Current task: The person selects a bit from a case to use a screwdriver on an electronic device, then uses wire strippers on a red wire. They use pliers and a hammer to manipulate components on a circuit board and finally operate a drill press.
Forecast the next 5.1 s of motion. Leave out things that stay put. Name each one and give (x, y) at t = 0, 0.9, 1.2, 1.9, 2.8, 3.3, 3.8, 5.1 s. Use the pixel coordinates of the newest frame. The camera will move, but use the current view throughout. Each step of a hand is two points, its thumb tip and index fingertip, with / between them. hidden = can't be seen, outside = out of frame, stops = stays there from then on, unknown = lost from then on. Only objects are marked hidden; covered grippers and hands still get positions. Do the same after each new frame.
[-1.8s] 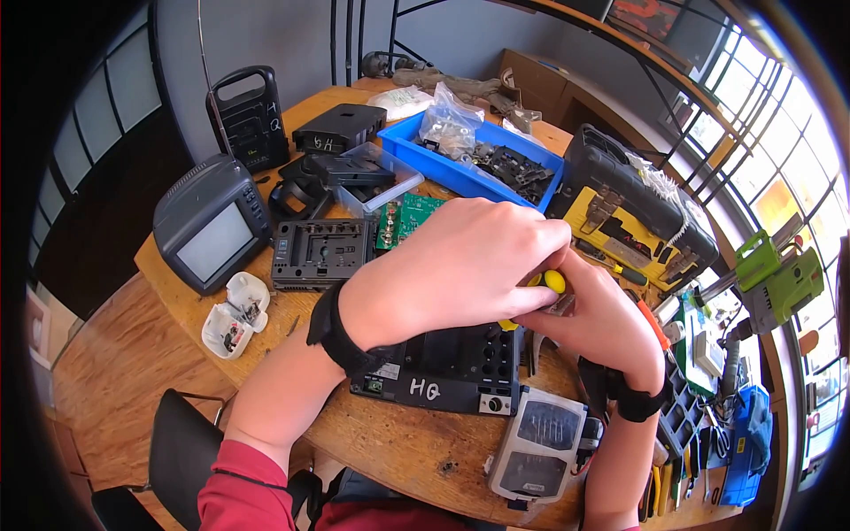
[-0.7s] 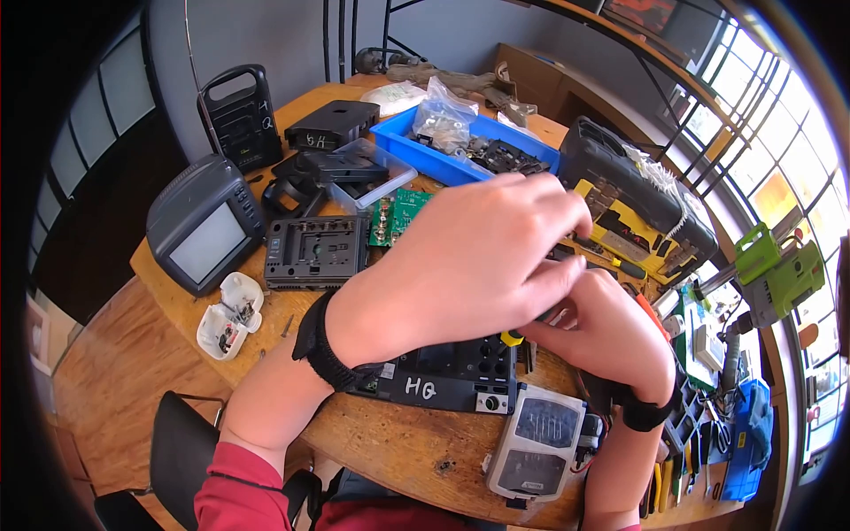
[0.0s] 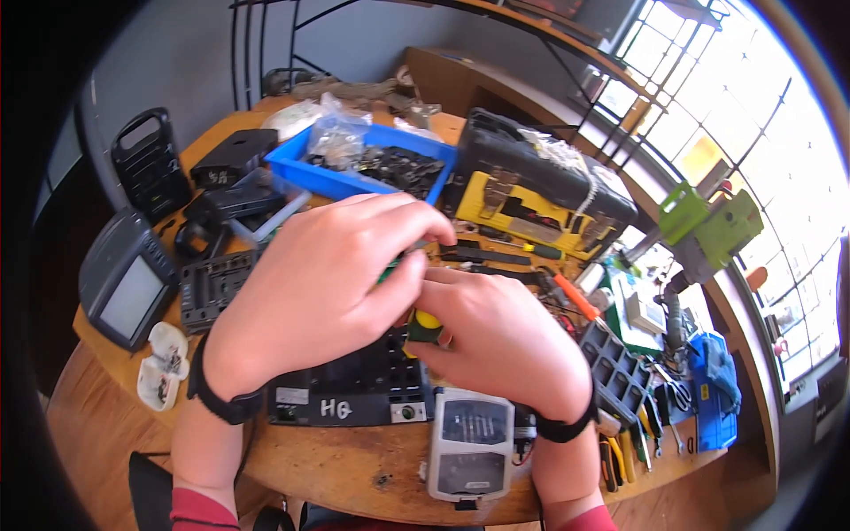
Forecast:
yellow and green screwdriver: (420, 333) (433, 334) (431, 335) (436, 333) (405, 339) (396, 346) stops
left hand: (411, 257)/(432, 239) (405, 253)/(431, 231) (408, 256)/(429, 234) (413, 257)/(433, 226) (404, 255)/(433, 214) (411, 260)/(433, 218) (410, 263)/(432, 227) (407, 270)/(433, 251)
right hand: (416, 351)/(421, 316) (422, 339)/(427, 321) (426, 350)/(424, 318) (441, 326)/(434, 309) (409, 316)/(435, 307) (419, 354)/(415, 327) (410, 341)/(416, 320) (392, 349)/(412, 331)

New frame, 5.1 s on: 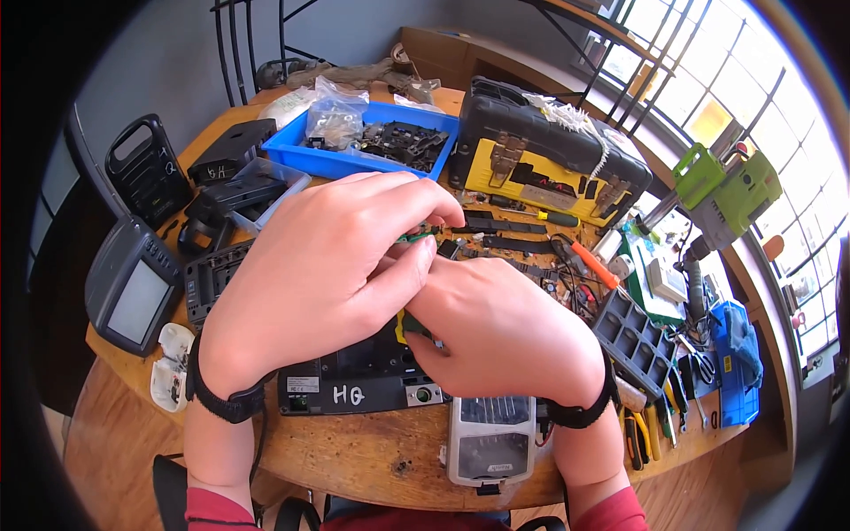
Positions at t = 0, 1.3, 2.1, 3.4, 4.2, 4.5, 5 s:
yellow and green screwdriver: (406, 327) (427, 314) (428, 318) (432, 328) (436, 318) (437, 314) hidden
left hand: (408, 240)/(436, 218) (421, 254)/(442, 225) (418, 243)/(440, 215) (417, 257)/(446, 233) (503, 340)/(486, 248) (487, 338)/(473, 250) (490, 311)/(441, 255)
right hand: (399, 329)/(421, 308) (411, 307)/(441, 303) (410, 332)/(427, 304) (419, 349)/(429, 306) (454, 332)/(453, 322) (450, 328)/(447, 322) (444, 324)/(443, 301)

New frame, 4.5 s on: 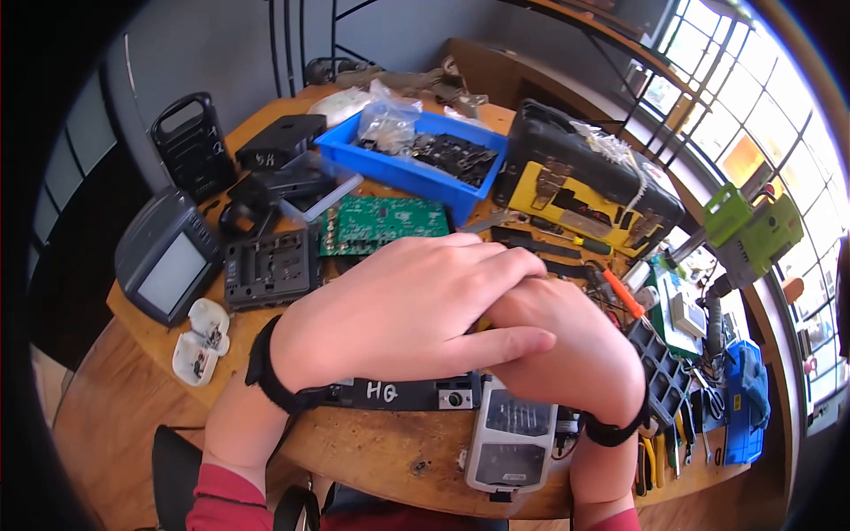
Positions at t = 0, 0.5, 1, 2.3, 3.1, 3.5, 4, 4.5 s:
left hand: (532, 348)/(524, 267) (541, 323)/(495, 269) (555, 324)/(482, 283) (545, 336)/(493, 304) (539, 329)/(489, 296) (535, 328)/(486, 291) (571, 331)/(491, 269) (574, 324)/(497, 249)
right hand: (494, 337)/(491, 331) (489, 332)/(491, 311) (467, 354)/(456, 334) (474, 339)/(467, 336) (480, 325)/(474, 321) (468, 332)/(469, 325) (452, 338)/(447, 311) (433, 349)/(429, 319)

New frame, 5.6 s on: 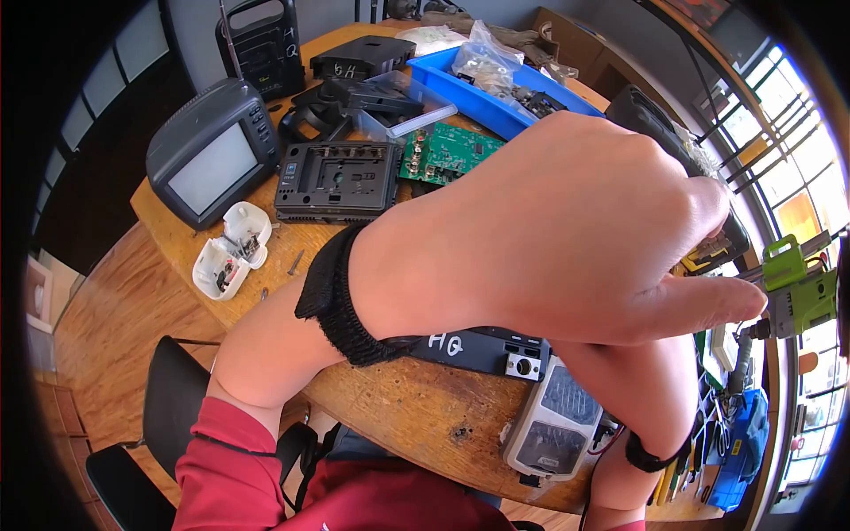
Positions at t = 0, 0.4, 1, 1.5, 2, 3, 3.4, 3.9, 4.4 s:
yellow and green screwdriver: hidden hidden hidden (577, 356) (562, 357) (565, 358) (569, 359) (549, 365) hidden
left hand: (720, 320)/(646, 224) (719, 317)/(640, 223) (719, 317)/(644, 224) (721, 322)/(640, 230) (720, 324)/(637, 245) (719, 327)/(639, 248) (698, 335)/(660, 236) (686, 328)/(665, 234) (789, 346)/(683, 219)
right hand: (554, 309)/(551, 270) (567, 299)/(566, 260) (572, 300)/(571, 255) (599, 340)/(591, 294) (583, 340)/(572, 297) (595, 331)/(592, 293) (594, 338)/(591, 282) (567, 341)/(570, 333) (566, 328)/(568, 303)

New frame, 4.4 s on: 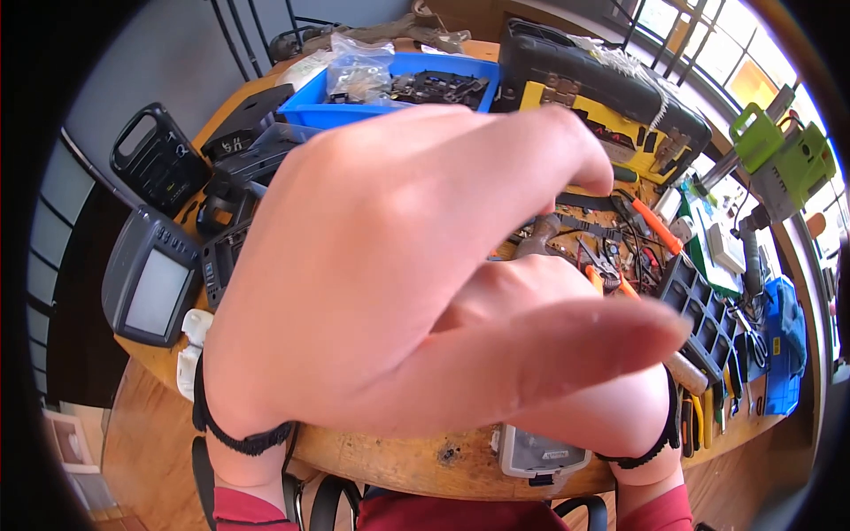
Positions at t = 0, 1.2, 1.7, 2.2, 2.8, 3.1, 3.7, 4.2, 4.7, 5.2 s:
yellow and green screwdriver: hidden hidden (468, 394) (485, 393) (514, 395) (538, 442) (651, 394) (602, 384) (558, 345) (537, 322)
black device back cover marked HQ: (396, 382) (396, 382) (396, 382) (396, 382) (372, 359) (389, 344) (421, 313) (400, 277) (403, 235) (394, 222)
left hand: (800, 372)/(561, 149) (645, 379)/(539, 272) (553, 226)/(470, 186) (570, 267)/(458, 216) (415, 391)/(420, 249) (399, 396)/(425, 270) (390, 379)/(419, 239) (385, 312)/(405, 222) (351, 215)/(361, 197) (341, 194)/(363, 192)
right hand: (480, 339)/(467, 314) (493, 394)/(476, 362) (497, 397)/(455, 329) (500, 417)/(513, 378) (559, 404)/(557, 358) (583, 432)/(591, 368) (676, 363)/(688, 303) (618, 351)/(638, 320) (573, 317)/(594, 299) (557, 305)/(574, 279)

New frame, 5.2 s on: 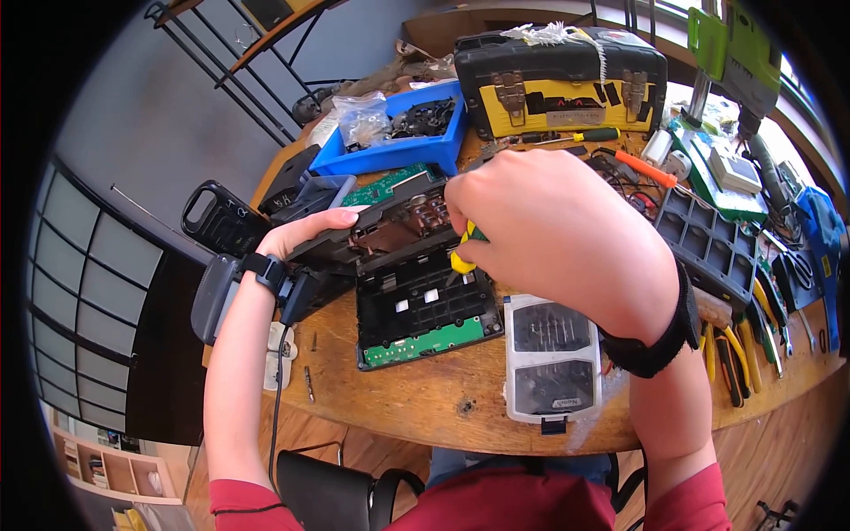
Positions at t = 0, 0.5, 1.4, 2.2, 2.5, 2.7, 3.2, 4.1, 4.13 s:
yellow and green screwdriver: (464, 258) (413, 233) (444, 312) (508, 300) (526, 300) (534, 304) (530, 303) (512, 242) (507, 231)
black device back cover marked HQ: (392, 226) (381, 226) (389, 230) (386, 238) (377, 244) (372, 247) (376, 250) (390, 289) (392, 295)
left hand: (350, 215)/(375, 212) (354, 213)/(379, 213) (358, 225)/(384, 217) (371, 238)/(396, 223) (374, 244)/(401, 225) (372, 244)/(404, 222) (373, 246)/(407, 225) (392, 317)/(413, 239) (396, 329)/(413, 241)
right hand: (474, 241)/(486, 220) (429, 217)/(452, 201) (450, 284)/(468, 271) (524, 281)/(533, 272) (546, 290)/(550, 275) (554, 300)/(555, 285) (539, 314)/(547, 288) (537, 255)/(547, 212) (533, 249)/(543, 205)

